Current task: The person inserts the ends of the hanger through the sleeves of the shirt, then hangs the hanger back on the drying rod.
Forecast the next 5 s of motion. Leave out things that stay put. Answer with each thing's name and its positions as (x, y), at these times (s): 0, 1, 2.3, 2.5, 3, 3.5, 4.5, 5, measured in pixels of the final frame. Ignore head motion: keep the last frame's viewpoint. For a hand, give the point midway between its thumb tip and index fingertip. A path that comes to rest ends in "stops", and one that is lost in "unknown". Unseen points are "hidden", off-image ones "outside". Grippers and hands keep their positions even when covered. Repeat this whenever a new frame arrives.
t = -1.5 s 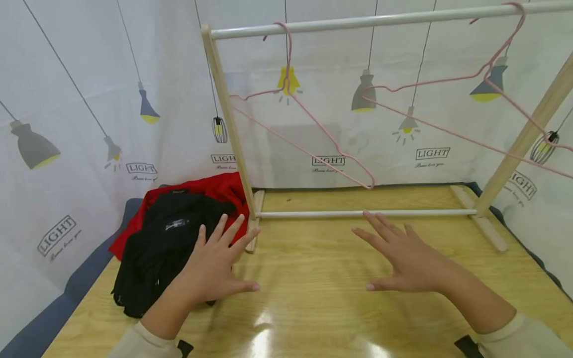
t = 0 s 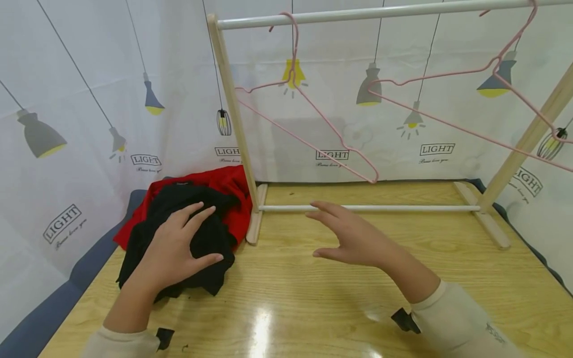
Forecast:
black button-up shirt: (199, 239) (199, 239) (199, 239) (184, 239) (184, 241) (191, 242) (228, 243) (258, 245)
left hand: (222, 230) (172, 229) (152, 243) (153, 242) (160, 241) (167, 237) (189, 232) (215, 233)
right hand: (309, 231) (264, 225) (214, 215) (210, 218) (215, 224) (226, 221) (261, 219) (289, 221)

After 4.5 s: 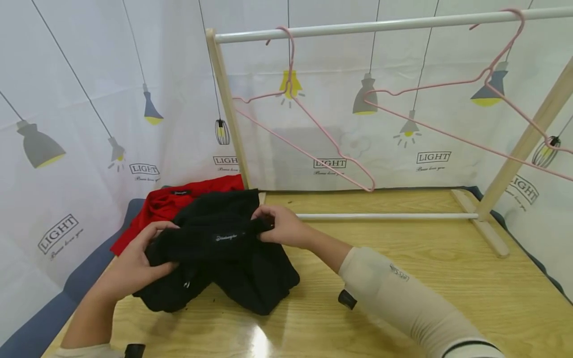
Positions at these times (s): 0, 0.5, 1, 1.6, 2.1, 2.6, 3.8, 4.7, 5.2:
black button-up shirt: (222, 254) (251, 254) (285, 249) (318, 239) (325, 240) (326, 242) (327, 225) (324, 238) (323, 234)
left hand: (186, 242) (212, 243) (242, 236) (271, 221) (280, 227) (280, 228) (252, 195) (264, 207) (249, 205)
right hand: (258, 228) (287, 230) (316, 224) (351, 213) (360, 219) (365, 218) (409, 176) (374, 194) (381, 195)

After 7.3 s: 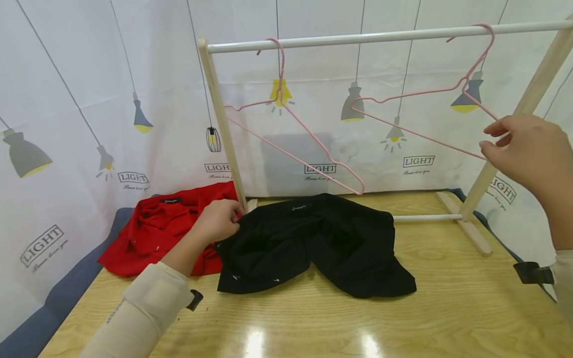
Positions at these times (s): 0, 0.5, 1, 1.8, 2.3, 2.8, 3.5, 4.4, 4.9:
pink wire hanger: (463, 92) (463, 92) (464, 91) (471, 97) (452, 123) (441, 146) (424, 179) (391, 196) (362, 201)
left hand: (243, 217) (244, 218) (245, 217) (245, 216) (244, 216) (245, 217) (247, 217) (253, 215) (256, 214)
right hand: (477, 142) (499, 126) (498, 131) (496, 136) (482, 161) (473, 179) (463, 203) (431, 215) (406, 219)

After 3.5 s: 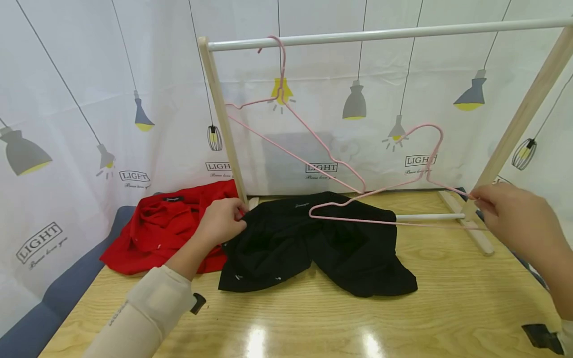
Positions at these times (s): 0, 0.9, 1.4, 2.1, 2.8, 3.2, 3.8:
pink wire hanger: (426, 178) (392, 195) (364, 200) (312, 204) (299, 201) (295, 201) (288, 204)
left hand: (248, 216) (254, 213) (257, 213) (265, 212) (272, 215) (267, 210) (267, 211)
right hand: (465, 202) (433, 214) (407, 218) (360, 227) (346, 222) (344, 220) (341, 220)

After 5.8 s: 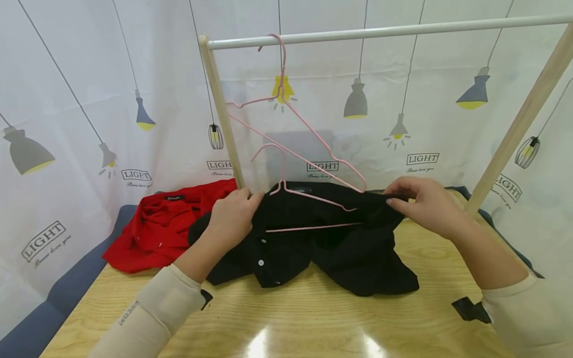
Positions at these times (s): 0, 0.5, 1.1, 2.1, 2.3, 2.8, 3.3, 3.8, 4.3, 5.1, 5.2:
black button-up shirt: (313, 239) (315, 245) (314, 250) (316, 249) (317, 248) (318, 249) (320, 250) (325, 250) (336, 251) (359, 254) (363, 254)
pink wire hanger: (283, 189) (293, 192) (306, 199) (309, 203) (315, 201) (312, 207) (318, 207) (333, 208) (349, 210) (384, 205) (387, 204)
left hand: (259, 201) (271, 209) (281, 217) (277, 211) (274, 210) (267, 214) (272, 214) (286, 216) (297, 217) (265, 194) (259, 190)
right hand: (381, 198) (341, 232) (320, 256) (352, 213) (356, 211) (372, 223) (375, 229) (397, 226) (406, 232) (441, 234) (443, 233)

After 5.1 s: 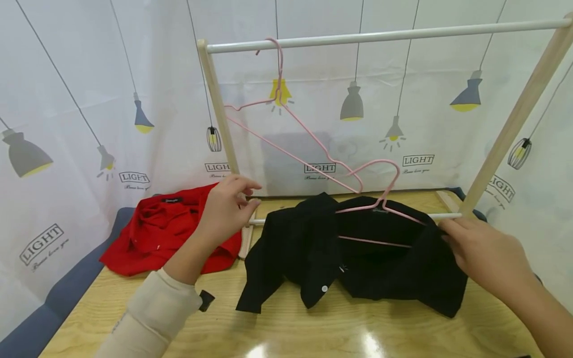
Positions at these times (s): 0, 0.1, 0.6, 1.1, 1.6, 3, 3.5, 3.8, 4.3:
black button-up shirt: (356, 255) (360, 254) (376, 248) (389, 234) (412, 213) hidden hidden hidden (436, 176)
pink wire hanger: (381, 206) (384, 205) (402, 196) (421, 176) (440, 144) hidden hidden hidden (470, 86)
left hand: (263, 195) (257, 191) (234, 170) (232, 154) (234, 154) (235, 154) (235, 154) (235, 154) (235, 162)
right hand: (436, 234) (438, 233) (453, 228) (473, 219) (491, 192) unknown

